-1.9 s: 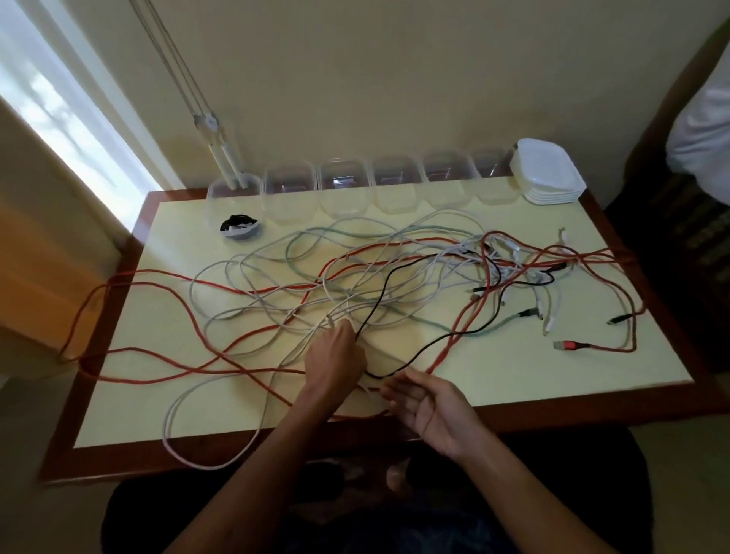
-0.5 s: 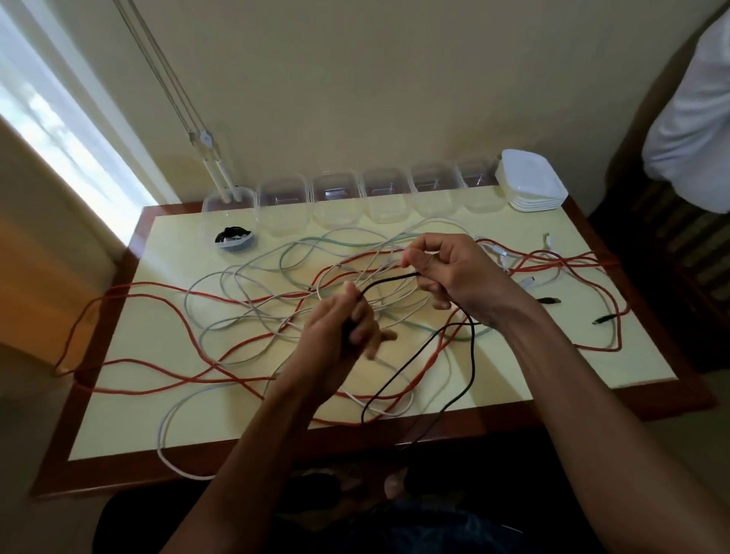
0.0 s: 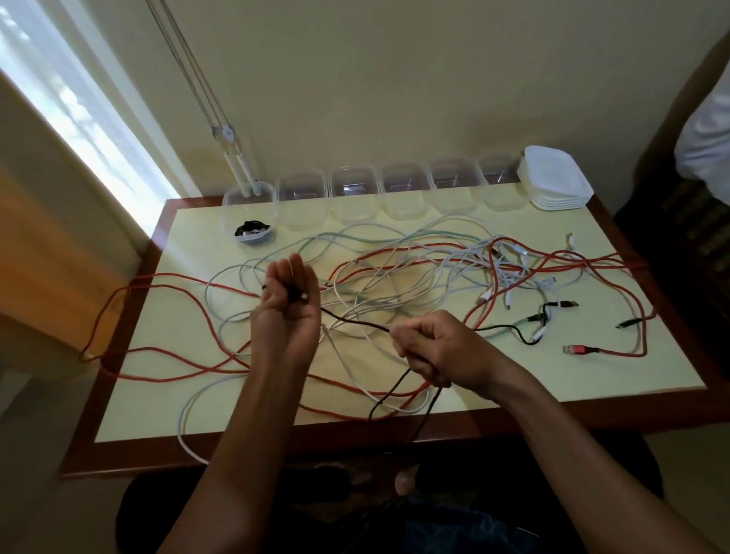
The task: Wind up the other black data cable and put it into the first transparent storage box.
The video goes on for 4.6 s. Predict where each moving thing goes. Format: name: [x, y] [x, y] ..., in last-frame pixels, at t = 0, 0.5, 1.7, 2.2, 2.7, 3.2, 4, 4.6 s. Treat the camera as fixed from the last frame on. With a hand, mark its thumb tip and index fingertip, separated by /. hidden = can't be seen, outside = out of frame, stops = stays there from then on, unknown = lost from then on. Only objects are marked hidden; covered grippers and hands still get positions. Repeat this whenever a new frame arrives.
black data cable: [365, 324] [376, 316] [372, 326] [329, 326] [377, 344] [327, 346] [366, 366] [377, 374]
left hand: [284, 274]/[285, 258] [369, 321]/[376, 346] [369, 325]/[360, 361] [262, 278]/[265, 273] [376, 341]/[373, 375] [292, 307]/[296, 311] [370, 316]/[361, 372] [363, 333]/[375, 366]
right hand: [391, 329]/[401, 358] [388, 284]/[395, 313] [391, 293]/[393, 318] [378, 336]/[392, 355] [392, 304]/[392, 317] [363, 373]/[361, 394] [369, 349]/[379, 373] [380, 336]/[387, 372]

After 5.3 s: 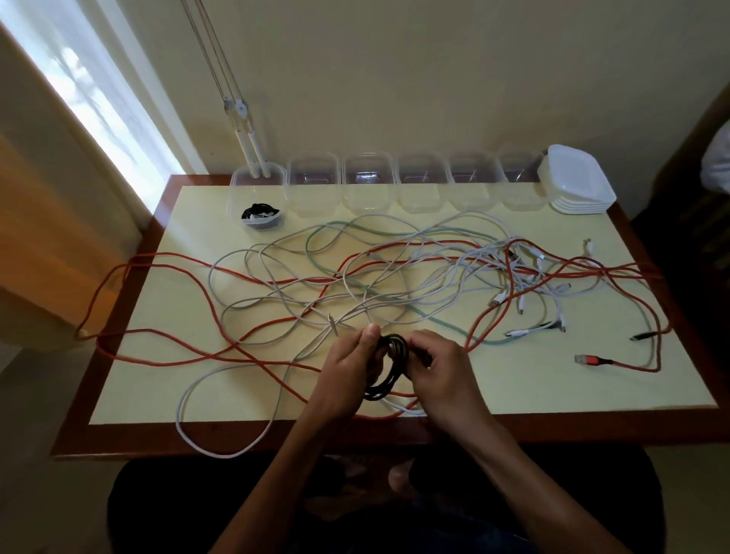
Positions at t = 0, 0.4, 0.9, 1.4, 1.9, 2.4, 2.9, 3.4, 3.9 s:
black data cable: [388, 366] [397, 357] [392, 348] [390, 354] [389, 358] [393, 356] [405, 355] [408, 357] [405, 349]
left hand: [375, 323]/[381, 358] [384, 321]/[388, 354] [372, 318]/[378, 344] [377, 328]/[369, 350] [379, 322]/[374, 354] [377, 326]/[375, 350] [381, 321]/[397, 350] [390, 326]/[399, 354] [382, 320]/[392, 346]
right hand: [393, 346]/[388, 357] [397, 338]/[398, 327] [411, 321]/[412, 331] [404, 340]/[404, 352] [412, 326]/[413, 336] [427, 342]/[422, 358] [414, 346]/[412, 362] [418, 339]/[400, 356] [412, 328]/[400, 355]

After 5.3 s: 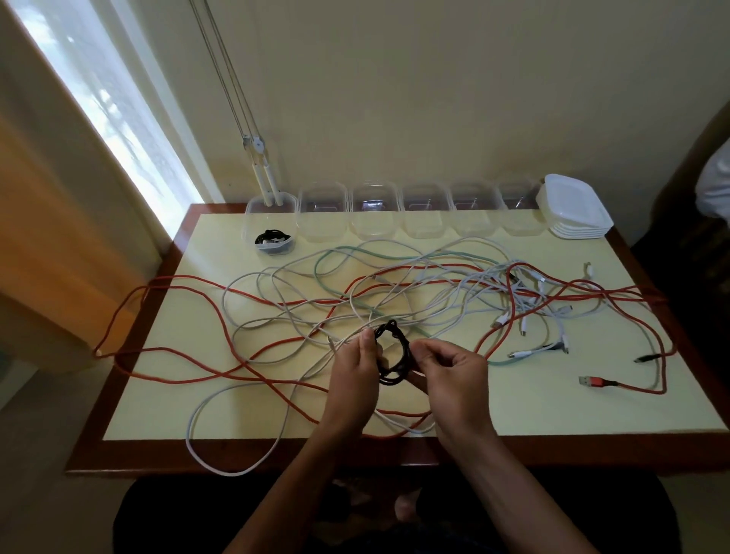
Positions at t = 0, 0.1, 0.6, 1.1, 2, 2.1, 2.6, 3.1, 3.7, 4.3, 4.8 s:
black data cable: [392, 353] [398, 354] [396, 360] [399, 355] [398, 340] [396, 343] [391, 352] [384, 368] [375, 342] [316, 272] [277, 210]
left hand: [368, 327]/[384, 360] [373, 328]/[387, 359] [382, 333]/[396, 354] [395, 349]/[392, 386] [371, 356]/[383, 368] [367, 365]/[380, 376] [370, 348]/[389, 354] [366, 345]/[381, 361] [356, 323]/[366, 330] [256, 303]/[251, 293] [260, 311]/[256, 305]
right hand: [414, 345]/[405, 342] [415, 342]/[407, 339] [395, 356]/[387, 333] [397, 356]/[394, 319] [401, 341]/[403, 310] [398, 347]/[397, 318] [394, 358]/[391, 342] [386, 362]/[388, 340] [385, 318]/[378, 321] [319, 256]/[321, 252] [285, 208]/[280, 200]

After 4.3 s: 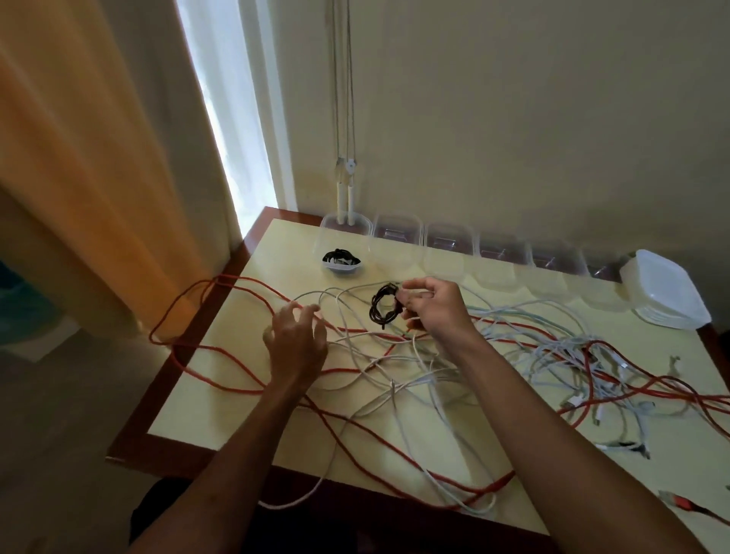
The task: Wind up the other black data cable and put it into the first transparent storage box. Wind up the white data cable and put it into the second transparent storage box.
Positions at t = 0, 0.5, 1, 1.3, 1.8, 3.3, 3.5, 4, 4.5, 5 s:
black data cable: [386, 305] [352, 231] [345, 237] stops
white data cable: [405, 440] [405, 440] [405, 440] [405, 440] [405, 440] [378, 418] [395, 422] [463, 411] [405, 410] [454, 424]
left hand: [320, 324]/[315, 312] [321, 333]/[315, 324] [322, 333]/[315, 325] [321, 332]/[314, 324] [348, 321]/[332, 315] [361, 375]/[365, 366] [392, 386]/[397, 390] [467, 459]/[484, 498] [371, 375]/[370, 349] [460, 453]/[464, 490]
right hand: [399, 294]/[401, 289] [364, 232]/[362, 224] [356, 242]/[353, 236] [392, 296]/[382, 294] [460, 437]/[452, 433] [410, 455]/[411, 455] [418, 454]/[417, 451] [512, 420]/[508, 423] [446, 474]/[449, 482] [484, 441]/[482, 447]

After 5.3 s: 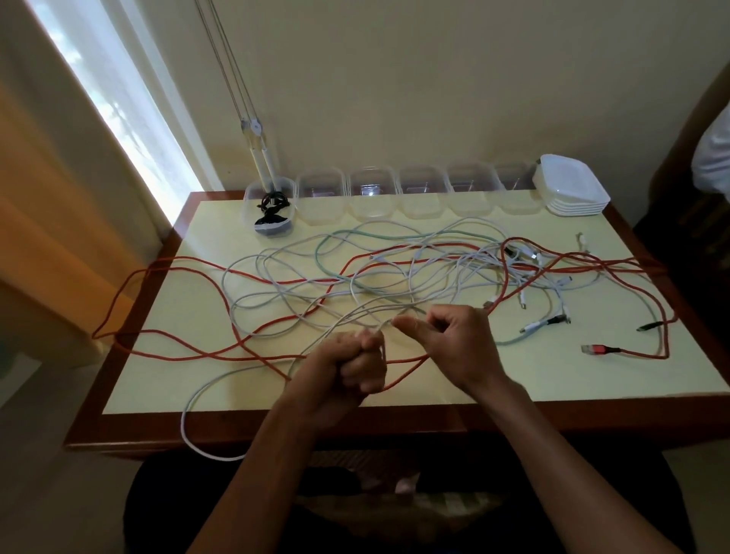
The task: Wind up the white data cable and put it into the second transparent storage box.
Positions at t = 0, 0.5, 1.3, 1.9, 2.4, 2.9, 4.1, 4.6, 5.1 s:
white data cable: [381, 329] [367, 337] [417, 344] [389, 332] [373, 309] [370, 325] [404, 37] [447, 137] [401, 301]
left hand: [376, 339]/[379, 344] [328, 309]/[340, 300] [413, 349]/[410, 364] [376, 311]/[365, 309] [382, 314]/[394, 318] [391, 344]/[396, 337] [390, 71]/[400, 57] [410, 231]/[424, 252] [341, 294]/[340, 312]
right hand: [395, 317]/[437, 345] [395, 358]/[390, 362] [418, 339]/[433, 343] [411, 332]/[415, 335] [420, 354]/[403, 312] [420, 341]/[417, 328] [475, 199]/[487, 225] [511, 84]/[508, 93] [450, 346]/[463, 381]

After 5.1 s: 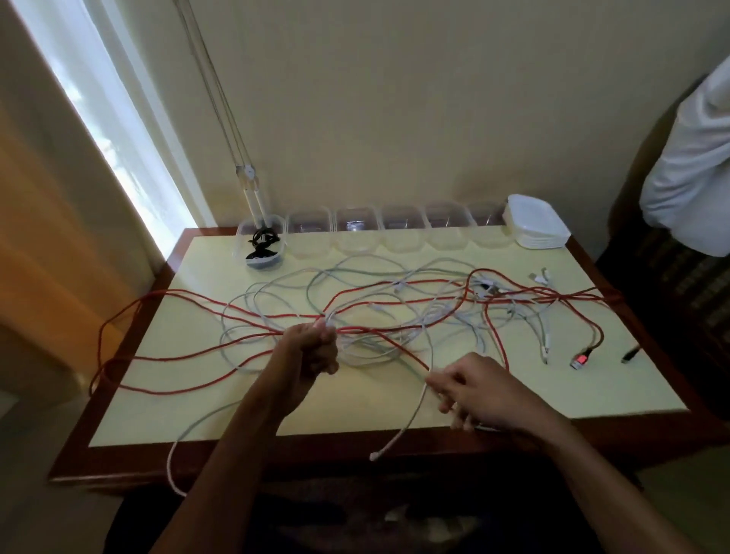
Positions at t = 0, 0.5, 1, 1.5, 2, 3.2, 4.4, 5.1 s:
white data cable: [382, 329] [367, 393] [374, 411] [362, 420] [367, 419] [379, 406] [385, 435] [376, 429]
left hand: [326, 323]/[326, 340] [360, 400]/[356, 419] [360, 389]/[358, 402] [349, 384]/[364, 399] [384, 398]/[386, 425] [359, 378]/[374, 404] [368, 397]/[379, 427] [361, 396]/[361, 417]
right hand: [426, 370]/[440, 403] [389, 384]/[387, 385] [379, 394]/[381, 411] [378, 417]/[374, 417] [374, 396]/[373, 413] [382, 377]/[390, 386] [388, 410]/[374, 407] [394, 419]/[396, 426]

